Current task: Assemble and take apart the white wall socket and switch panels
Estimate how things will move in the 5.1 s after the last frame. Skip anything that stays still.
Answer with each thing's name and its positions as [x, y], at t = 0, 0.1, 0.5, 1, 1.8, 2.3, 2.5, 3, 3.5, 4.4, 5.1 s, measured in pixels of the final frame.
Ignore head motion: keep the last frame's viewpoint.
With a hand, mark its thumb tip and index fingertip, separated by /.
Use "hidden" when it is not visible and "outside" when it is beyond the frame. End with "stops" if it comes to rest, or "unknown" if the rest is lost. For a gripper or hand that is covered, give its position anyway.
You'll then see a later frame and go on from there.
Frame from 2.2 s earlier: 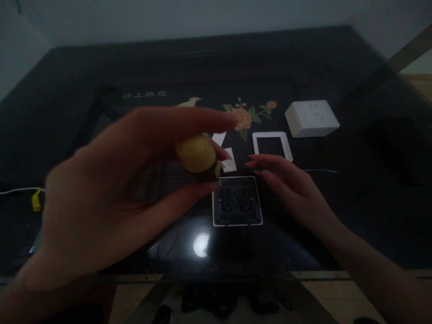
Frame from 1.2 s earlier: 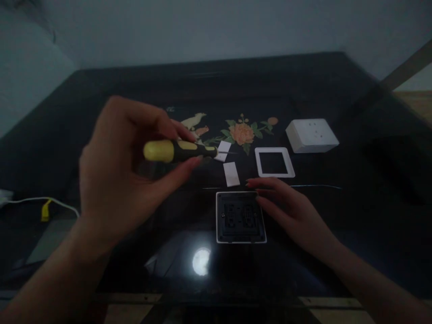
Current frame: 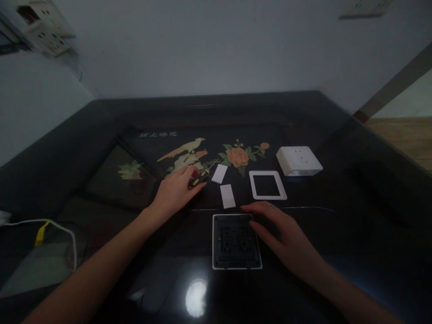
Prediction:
white switch box with black mechanism: [236, 241] [236, 241] [236, 241] [236, 241] [236, 241] [231, 235] [227, 234] [222, 227] [216, 230] [221, 226] [227, 228]
white switch rocker: [227, 196] [227, 196] [227, 196] [227, 196] [252, 202] [261, 214] [261, 215] [245, 222] [234, 225] stops
left hand: [202, 183]/[197, 177] [202, 182]/[198, 175] [201, 180]/[204, 171] [213, 214]/[220, 212] [232, 271]/[231, 211] [228, 264]/[226, 210] [228, 267]/[218, 203] [226, 263]/[213, 197] [232, 269]/[218, 200] [230, 261]/[219, 201] [227, 255]/[223, 204]
right hand: [254, 221]/[242, 211] [254, 220]/[243, 210] [256, 207]/[248, 198] [235, 205]/[223, 189] [254, 216]/[249, 191] [274, 228]/[259, 196] [273, 229]/[255, 195] [251, 245]/[242, 206] [242, 246]/[232, 208] [242, 240]/[230, 214] [244, 239]/[231, 221]

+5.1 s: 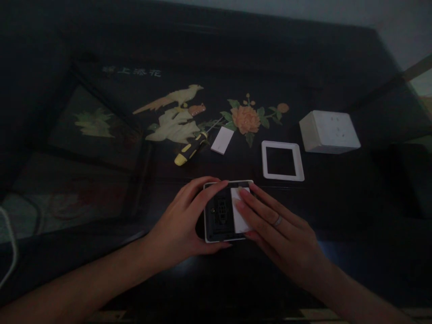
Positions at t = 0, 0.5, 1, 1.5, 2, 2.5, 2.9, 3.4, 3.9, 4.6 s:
white switch box with black mechanism: [228, 212] [228, 210] [231, 211] [233, 216] [235, 220] [234, 220] [233, 219] [234, 220] stops
white switch rocker: [242, 211] [241, 209] [244, 209] [246, 216] [244, 220] [243, 219] [243, 218] [246, 219] stops
white switch rocker: [222, 140] [222, 140] [222, 140] [222, 140] [222, 140] [221, 141] [226, 149] [214, 194] [230, 221] [229, 221]
left hand: [225, 238]/[226, 184] [224, 237]/[228, 185] [223, 237]/[227, 183] [225, 257]/[226, 185] [216, 202]/[226, 187] [217, 159]/[228, 135] [221, 162]/[227, 131] [208, 215]/[221, 184] [221, 239]/[232, 208] [222, 238]/[233, 210]
right hand: [249, 227]/[236, 205] [251, 227]/[235, 206] [247, 235]/[240, 197] [245, 237]/[244, 192] [242, 256]/[239, 193] [247, 248]/[240, 189] [245, 246]/[239, 191] [244, 247]/[239, 195] [246, 246]/[242, 196] [246, 244]/[241, 196]

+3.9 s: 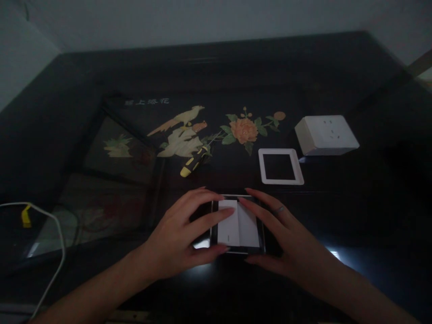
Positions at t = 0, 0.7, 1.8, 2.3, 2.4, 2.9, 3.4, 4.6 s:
white switch box with black mechanism: [238, 225] [238, 224] [238, 223] [237, 224] [237, 225] [237, 226] [237, 224] [241, 237]
white switch rocker: [248, 224] [248, 224] [247, 223] [247, 223] [247, 224] [247, 224] [247, 223] [252, 233]
white switch rocker: [228, 223] [228, 223] [229, 222] [228, 223] [228, 224] [227, 224] [227, 223] [231, 234]
left hand: [222, 241]/[230, 212] [223, 241]/[232, 214] [224, 242]/[234, 227] [224, 243]/[234, 228] [225, 243]/[234, 227] [223, 230]/[232, 206] [225, 231]/[230, 198] [224, 234]/[236, 204]
right hand: [250, 251]/[240, 200] [250, 249]/[239, 201] [250, 247]/[239, 202] [249, 248]/[238, 201] [249, 248]/[238, 202] [244, 258]/[240, 201] [246, 243]/[241, 199] [296, 179]/[294, 182]

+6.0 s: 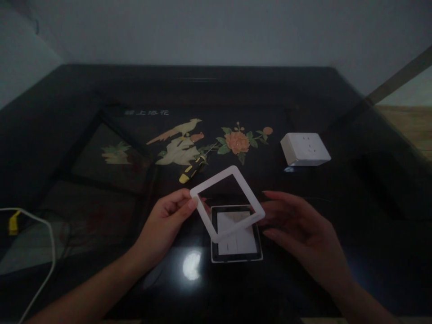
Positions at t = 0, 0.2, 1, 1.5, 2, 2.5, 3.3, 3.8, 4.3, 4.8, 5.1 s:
white square switch frame: [227, 203] [235, 216] [241, 228] [236, 233] [235, 233] [236, 233] [235, 232] [235, 231] stops
left hand: [201, 200]/[203, 211] [209, 208]/[209, 218] [229, 270]/[228, 199] [224, 265]/[230, 205] [221, 263]/[228, 205] [221, 262]/[228, 207] [226, 259]/[227, 208] [224, 253]/[230, 203] [226, 253]/[231, 204] [223, 265]/[232, 204] [219, 261]/[232, 203]
right hand: [259, 230]/[261, 197] [252, 250]/[254, 198] [254, 256]/[250, 214] [256, 256]/[241, 211] [247, 261]/[239, 204] [247, 254]/[239, 205] [245, 258]/[237, 205] [251, 248]/[237, 204] [248, 246]/[233, 205] [248, 263]/[234, 205] [249, 260]/[234, 205]

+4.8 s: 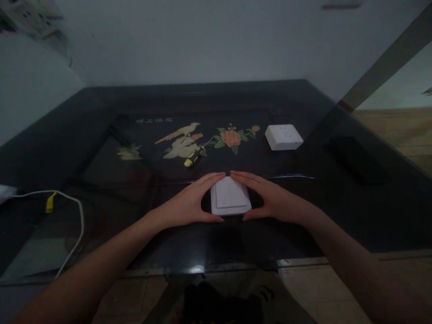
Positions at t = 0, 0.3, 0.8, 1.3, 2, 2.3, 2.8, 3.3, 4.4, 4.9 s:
yellow and black screwdriver: [196, 156] [196, 156] [196, 156] [196, 156] [196, 156] [196, 156] [196, 156] [199, 150] [222, 168] [266, 158]
white switch box with black mechanism: [230, 197] [230, 198] [231, 198] [232, 199] [231, 198] [231, 199] [232, 201] [271, 182] [296, 161] [297, 160]
white switch rocker: [237, 192] [237, 192] [238, 193] [239, 194] [238, 193] [237, 194] [239, 196] [280, 176] [307, 155] [307, 155]
white switch rocker: [223, 193] [223, 194] [224, 196] [225, 197] [223, 196] [223, 197] [223, 198] [268, 180] [293, 156] [294, 156]
white square switch frame: [230, 194] [230, 195] [231, 196] [232, 198] [231, 197] [231, 197] [232, 200] [274, 180] [299, 158] [299, 157]
left hand: [223, 222]/[227, 176] [220, 222]/[227, 176] [212, 199]/[217, 169] [216, 185]/[219, 184] [216, 185]/[220, 184] [210, 182]/[215, 176] [214, 186]/[219, 182] [203, 155]/[207, 150] [225, 158]/[228, 158] [271, 154]/[267, 151]
right hand: [243, 221]/[228, 176] [244, 220]/[229, 178] [245, 204]/[239, 171] [242, 178]/[234, 178] [239, 178]/[235, 180] [250, 178]/[243, 170] [240, 222]/[229, 182] [280, 197]/[270, 164] [303, 171]/[297, 153] [302, 172]/[296, 153]

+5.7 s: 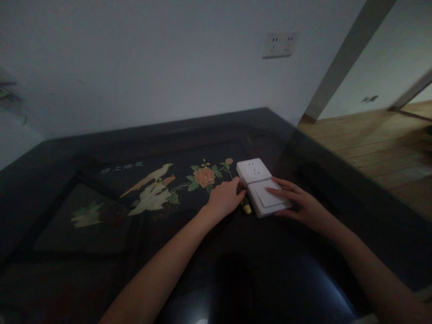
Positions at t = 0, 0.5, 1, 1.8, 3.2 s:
white switch rocker: [275, 192] [276, 192] [276, 193] [267, 194] [267, 194]
white switch rocker: [264, 194] [264, 195] [265, 196] [252, 197] [252, 197]
left hand: [245, 193]/[240, 187] [245, 193]/[243, 186] [248, 197]/[243, 192] [196, 234]/[189, 243] [196, 286]/[180, 299]
right hand: [276, 210]/[266, 190] [277, 211]/[267, 191] [277, 210]/[268, 190] [246, 221]/[253, 219] [203, 272]/[215, 285]

